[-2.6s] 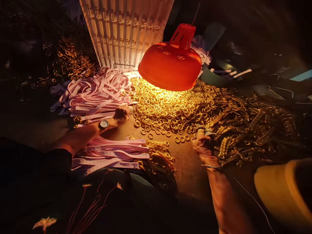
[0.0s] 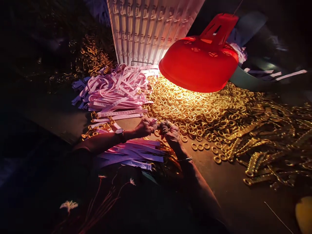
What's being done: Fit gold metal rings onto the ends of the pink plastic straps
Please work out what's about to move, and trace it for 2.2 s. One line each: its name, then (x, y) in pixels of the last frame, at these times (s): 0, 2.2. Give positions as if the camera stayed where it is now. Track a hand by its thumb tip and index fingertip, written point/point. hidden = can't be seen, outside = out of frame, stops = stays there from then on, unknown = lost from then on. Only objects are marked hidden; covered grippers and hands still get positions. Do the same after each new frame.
pink plastic strap: (150, 126) (149, 139)
gold metal ring: (159, 127) (158, 140)
left hand: (160, 127)/(153, 129) (160, 139)/(150, 140)
right hand: (160, 122)/(160, 128) (151, 147)/(157, 142)

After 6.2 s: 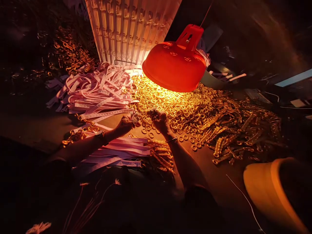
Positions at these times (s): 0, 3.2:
pink plastic strap: (131, 122) (129, 152)
left hand: (143, 119)/(139, 124) (142, 152)/(136, 151)
right hand: (149, 110)/(152, 117) (137, 151)/(142, 150)

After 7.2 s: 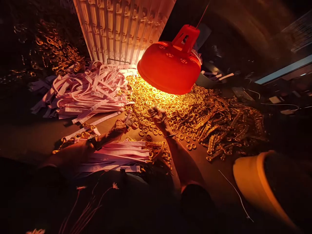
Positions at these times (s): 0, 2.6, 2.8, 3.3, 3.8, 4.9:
pink plastic strap: (124, 125) (127, 130) (128, 130) (131, 140) (122, 161) (120, 148)
left hand: (135, 123)/(134, 124) (145, 124)/(136, 127) (146, 124)/(138, 128) (145, 136)/(139, 138) (143, 165)/(137, 165) (108, 150)/(103, 144)
right hand: (149, 107)/(152, 115) (143, 118)/(144, 125) (142, 116)/(143, 122) (138, 146)/(143, 143) (137, 163)/(141, 163) (139, 152)/(140, 150)

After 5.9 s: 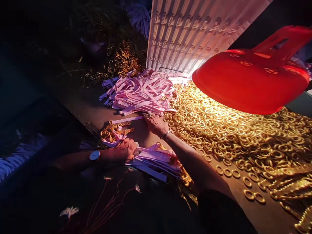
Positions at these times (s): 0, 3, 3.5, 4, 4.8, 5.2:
pink plastic strap: (128, 120) (174, 137) (171, 127) (173, 130) (177, 134) (180, 133)
gold metal ring: hidden hidden (211, 110) (202, 118) (184, 136) (183, 138)
left hand: (135, 152)/(133, 151) (177, 143)/(170, 143) (173, 135)/(169, 136) unknown
right hand: (148, 121)/(144, 118) (196, 130)/(196, 134) (211, 111)/(207, 109) unknown

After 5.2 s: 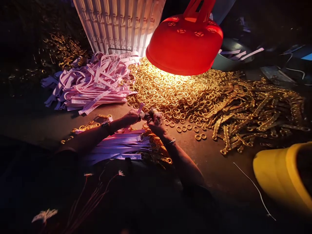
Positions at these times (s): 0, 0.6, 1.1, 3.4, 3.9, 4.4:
pink plastic strap: (137, 114) (134, 113) (137, 116) (123, 139) (114, 134) (118, 136)
long gold metal link: hidden (161, 116) (151, 114) hidden hidden hidden
left hand: (145, 117)/(139, 118) (146, 106)/(144, 110) (147, 112)/(143, 116) (124, 141)/(116, 140) (117, 138)/(110, 136) (114, 140)/(107, 142)
right hand: (146, 115)/(147, 117) (165, 96)/(164, 100) (149, 109)/(148, 114) (131, 148)/(138, 147) (125, 129)/(123, 130) (135, 126)/(136, 127)

